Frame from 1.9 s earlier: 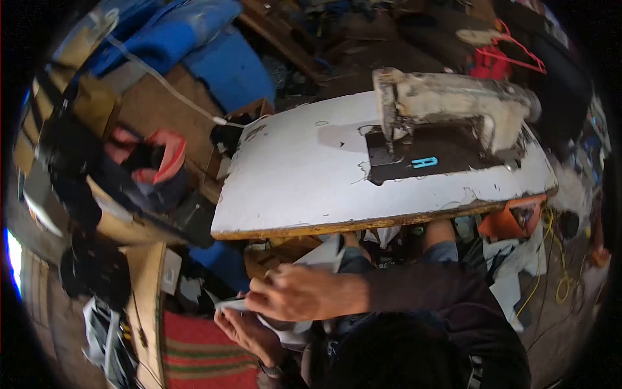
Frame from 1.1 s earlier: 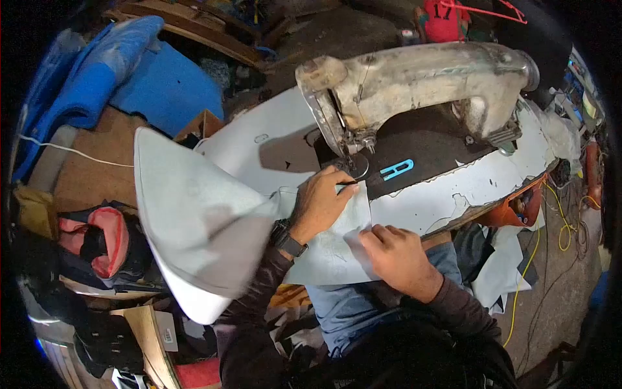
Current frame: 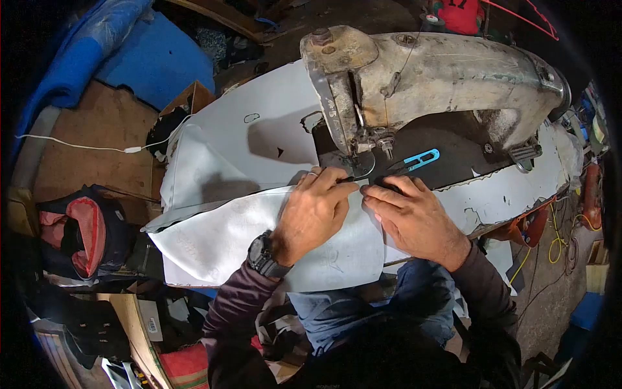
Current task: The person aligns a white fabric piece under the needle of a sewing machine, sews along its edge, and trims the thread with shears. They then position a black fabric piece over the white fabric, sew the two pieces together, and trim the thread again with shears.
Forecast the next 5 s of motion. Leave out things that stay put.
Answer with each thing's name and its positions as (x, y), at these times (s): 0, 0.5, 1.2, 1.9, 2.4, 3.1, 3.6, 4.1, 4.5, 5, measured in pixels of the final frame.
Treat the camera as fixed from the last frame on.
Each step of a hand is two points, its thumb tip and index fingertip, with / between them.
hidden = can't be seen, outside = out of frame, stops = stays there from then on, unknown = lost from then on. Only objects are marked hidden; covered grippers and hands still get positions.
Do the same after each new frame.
white fabric piece with black reverse side: (255, 219) (253, 214) (258, 211) (257, 211) (258, 206) (250, 213) (253, 211) (252, 211) (249, 207) (258, 233)
left hand: (339, 197)/(351, 185) (337, 176)/(347, 164) (334, 177)/(346, 163) (337, 183)/(346, 168) (338, 181)/(348, 168) (340, 183)/(347, 168) (338, 183)/(346, 170) (337, 180)/(344, 166) (336, 174)/(343, 160) (354, 273)/(358, 258)
right hand: (381, 218)/(374, 203) (382, 198)/(371, 182) (378, 200)/(369, 182) (549, 51)/(546, 47) (568, 80)/(563, 65) (379, 206)/(366, 185) (376, 206)/(366, 188) (374, 205)/(364, 185) (374, 205)/(364, 185) (384, 229)/(376, 217)

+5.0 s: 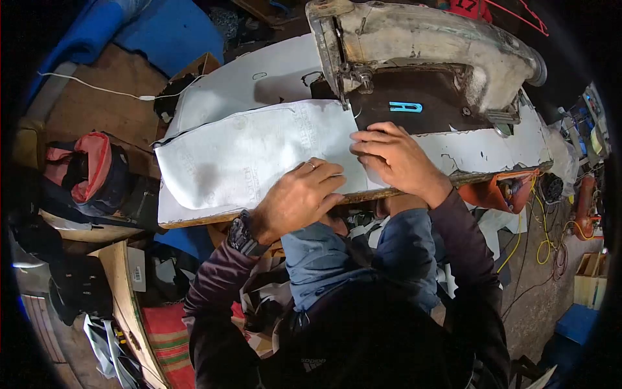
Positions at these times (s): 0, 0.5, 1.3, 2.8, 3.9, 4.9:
white fabric piece with black reverse side: (255, 151) (256, 149) (258, 150) (252, 147) (252, 132) (239, 113)
left hand: (336, 196)/(341, 180) (328, 192)/(334, 179) (331, 192)/(335, 185) (330, 200)/(341, 178) (331, 175)/(342, 164) (329, 129)/(335, 120)
right hand: (365, 159)/(359, 149) (379, 190)/(378, 180) (377, 188)/(373, 174) (365, 211)/(360, 190) (359, 192)/(358, 165) (434, 127)/(438, 109)

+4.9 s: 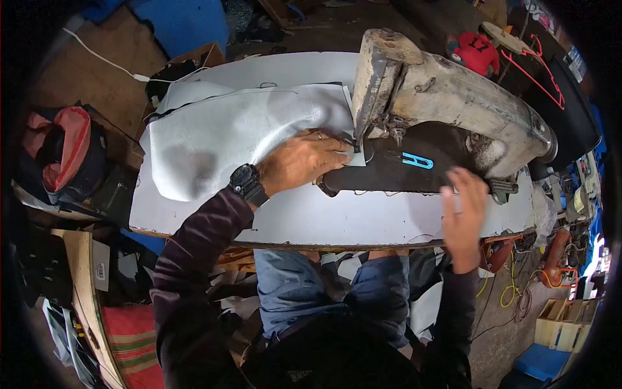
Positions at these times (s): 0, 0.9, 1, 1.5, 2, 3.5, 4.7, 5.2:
white fabric piece with black reverse side: (243, 128) (243, 123) (246, 115) (240, 119) (228, 124) (222, 185) (236, 202) (163, 309)
blue thread snips: (417, 160) (417, 160) (417, 160) (417, 160) (417, 160) (344, 226) (451, 182) (451, 182)
left hand: (339, 170)/(346, 160) (335, 148)/(335, 142) (334, 144)/(336, 139) (307, 143)/(326, 133) (304, 147)/(319, 138) (302, 251)/(309, 236) (230, 172)/(232, 162) (129, 282)/(132, 277)
right hand: (444, 191)/(451, 173) (518, 189)/(515, 180) (544, 180)/(541, 170) (541, 113)/(530, 119) (551, 124)/(540, 120) (344, 241)/(349, 231) (360, 201)/(359, 184) (262, 347)/(242, 334)

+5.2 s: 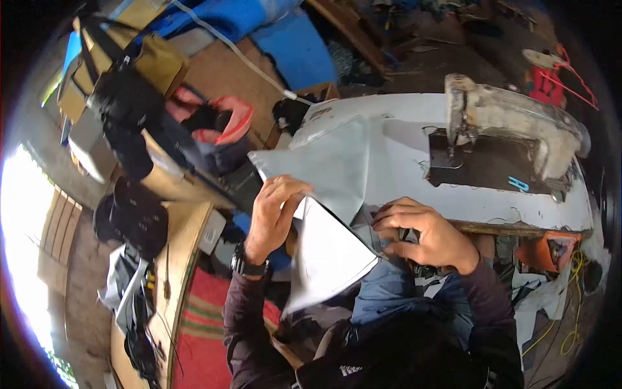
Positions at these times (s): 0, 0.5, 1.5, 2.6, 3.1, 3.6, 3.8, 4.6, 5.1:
white fabric piece with black reverse side: (326, 209) (324, 244) (353, 133) (382, 166) (383, 163) (387, 161) (388, 160) (401, 166) (404, 154)
left hand: (299, 193)/(307, 186) (265, 231)/(268, 223) (394, 94)/(400, 88) (428, 165)/(436, 160) (427, 164)/(444, 156) (435, 165)/(450, 165) (433, 163)/(449, 162) (443, 155)/(445, 148) (444, 142)/(450, 130)
right hand: (387, 252)/(378, 234) (381, 293)/(397, 282) (407, 223)/(396, 218) (454, 158)/(458, 158) (453, 176)/(455, 170) (447, 191)/(450, 181) (448, 190)/(451, 180) (449, 199)/(450, 185) (450, 197)/(451, 179)

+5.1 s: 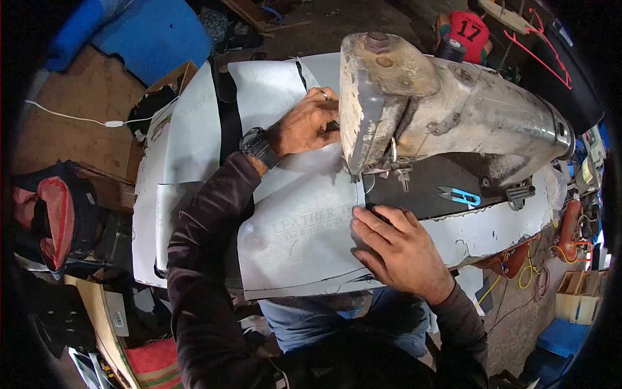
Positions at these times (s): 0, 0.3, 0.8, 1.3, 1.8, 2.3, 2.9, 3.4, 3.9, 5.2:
white fabric piece with black reverse side: (272, 190) (269, 188) (267, 184) (251, 189) (253, 189) (253, 209) (255, 220) (239, 227) (248, 214) (251, 224)
left hand: (341, 141)/(349, 121) (346, 143)/(352, 118) (347, 140)/(355, 113) (346, 290)/(348, 256) (345, 288)/(353, 257) (309, 297)/(314, 290) (279, 278)/(286, 269) (318, 206)/(324, 176) (251, 192)/(237, 170) (322, 260)/(287, 237)
right hand: (359, 256)/(358, 225) (359, 254)/(357, 224) (360, 251)/(358, 225) (565, 100)/(566, 99) (570, 128)/(565, 117) (506, 209)/(505, 200) (381, 274)/(367, 263) (372, 273)/(372, 259) (373, 270)/(374, 266) (376, 266)/(369, 253)

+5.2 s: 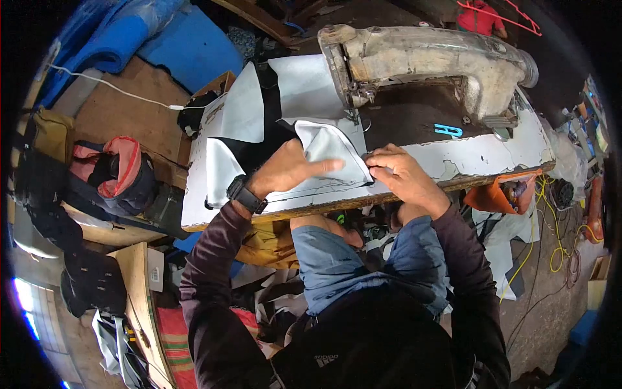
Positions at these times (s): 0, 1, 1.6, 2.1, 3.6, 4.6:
left hand: (329, 163)/(308, 160) (331, 169)/(326, 161) (326, 172)/(319, 163) (333, 167)/(322, 156) (346, 185)/(360, 175) (350, 180)/(356, 174)
right hand: (372, 173)/(367, 166) (359, 159)/(358, 163) (358, 158)/(355, 152) (369, 176)/(367, 168) (369, 177)/(370, 166) (376, 183)/(369, 171)

